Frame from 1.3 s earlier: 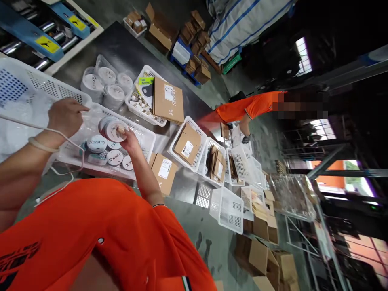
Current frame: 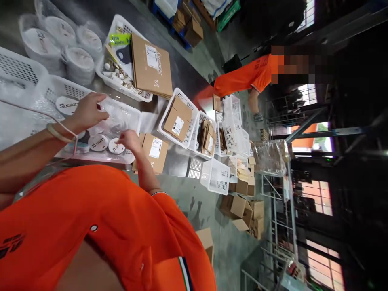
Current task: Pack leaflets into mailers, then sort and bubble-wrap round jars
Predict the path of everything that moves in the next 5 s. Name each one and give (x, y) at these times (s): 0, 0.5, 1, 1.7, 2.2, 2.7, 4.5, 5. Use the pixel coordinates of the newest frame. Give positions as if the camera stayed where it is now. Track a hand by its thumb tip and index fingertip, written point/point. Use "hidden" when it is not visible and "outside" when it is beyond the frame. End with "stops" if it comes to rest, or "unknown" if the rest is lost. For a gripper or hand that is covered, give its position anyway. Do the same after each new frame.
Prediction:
round white jar stack: hidden (94, 109) (100, 109) (94, 114) (72, 109) hidden (91, 115) (99, 120)
clear bubble-wrap bag: (113, 118) (126, 133) hidden hidden hidden hidden hidden hidden
clear bubble-wrap bag: hidden hidden hidden (47, 115) (38, 104) (67, 101) (81, 117) (76, 117)
left hand: (106, 115)/(105, 97) (123, 131)/(125, 119) (102, 150)/(107, 154) (53, 125)/(43, 118) (42, 104)/(24, 98) (38, 90)/(28, 95) (92, 131)/(78, 110) (64, 116)/(67, 112)

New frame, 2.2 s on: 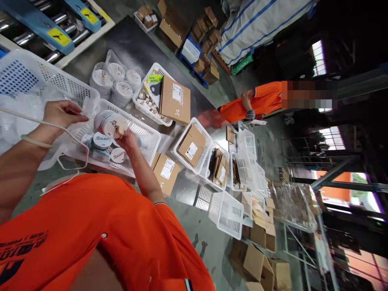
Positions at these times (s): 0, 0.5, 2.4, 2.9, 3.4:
round white jar stack: (110, 124) hidden (123, 131) (127, 135) (117, 129)
clear bubble-wrap bag: (89, 117) (109, 118) (114, 131) (110, 131) (113, 136)
left hand: (91, 118)/(81, 112) (94, 109)/(84, 110) (120, 143)/(113, 125) (101, 128)/(103, 125) (110, 137)/(111, 129)

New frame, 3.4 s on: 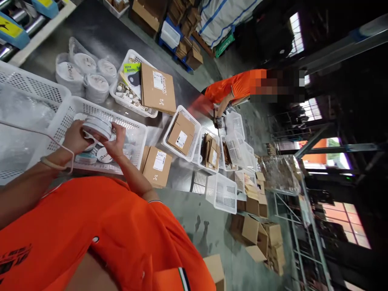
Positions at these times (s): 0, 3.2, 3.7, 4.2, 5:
round white jar stack: hidden (95, 139) (113, 130) (117, 131) (105, 127)
clear bubble-wrap bag: hidden (70, 120) (95, 127) (97, 129) (103, 135)
left hand: (92, 138)/(92, 129) (66, 106)/(60, 110) (90, 128)/(85, 123) (80, 127)/(86, 127) (97, 140)/(99, 128)
right hand: (98, 132)/(107, 125) (90, 136)/(93, 128) (117, 127)/(116, 125) (118, 127)/(118, 128) (104, 135)/(113, 124)

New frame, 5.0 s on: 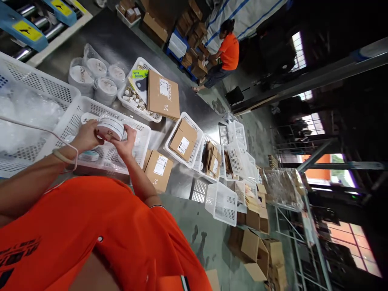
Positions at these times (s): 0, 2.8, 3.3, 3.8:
round white jar stack: hidden (92, 128) (91, 121) (108, 128)
clear bubble-wrap bag: hidden outside outside (82, 119)
left hand: (101, 140)/(104, 129) outside outside (79, 129)/(78, 127)
right hand: (109, 135)/(118, 126) (90, 130)/(99, 123) (89, 123)/(93, 118) (105, 125)/(103, 125)

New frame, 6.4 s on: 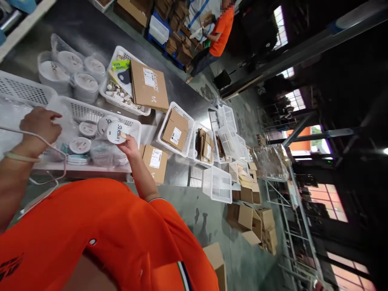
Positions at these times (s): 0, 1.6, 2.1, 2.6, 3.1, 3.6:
round white jar with logo lid: (116, 133) (101, 138) (102, 124) hidden hidden hidden
round white jar stack: (105, 126) (105, 126) (105, 126) (71, 129) (83, 132) (91, 134)
clear bubble-wrap bag: (64, 121) (43, 118) (30, 116) (13, 114) (62, 116) (86, 140)
left hand: (66, 127)/(60, 119) (33, 124)/(38, 116) unknown
right hand: (116, 131)/(116, 127) (98, 135)/(102, 135) (102, 124)/(103, 121) (74, 134)/(82, 124) (83, 136)/(95, 129) (88, 141)/(101, 133)

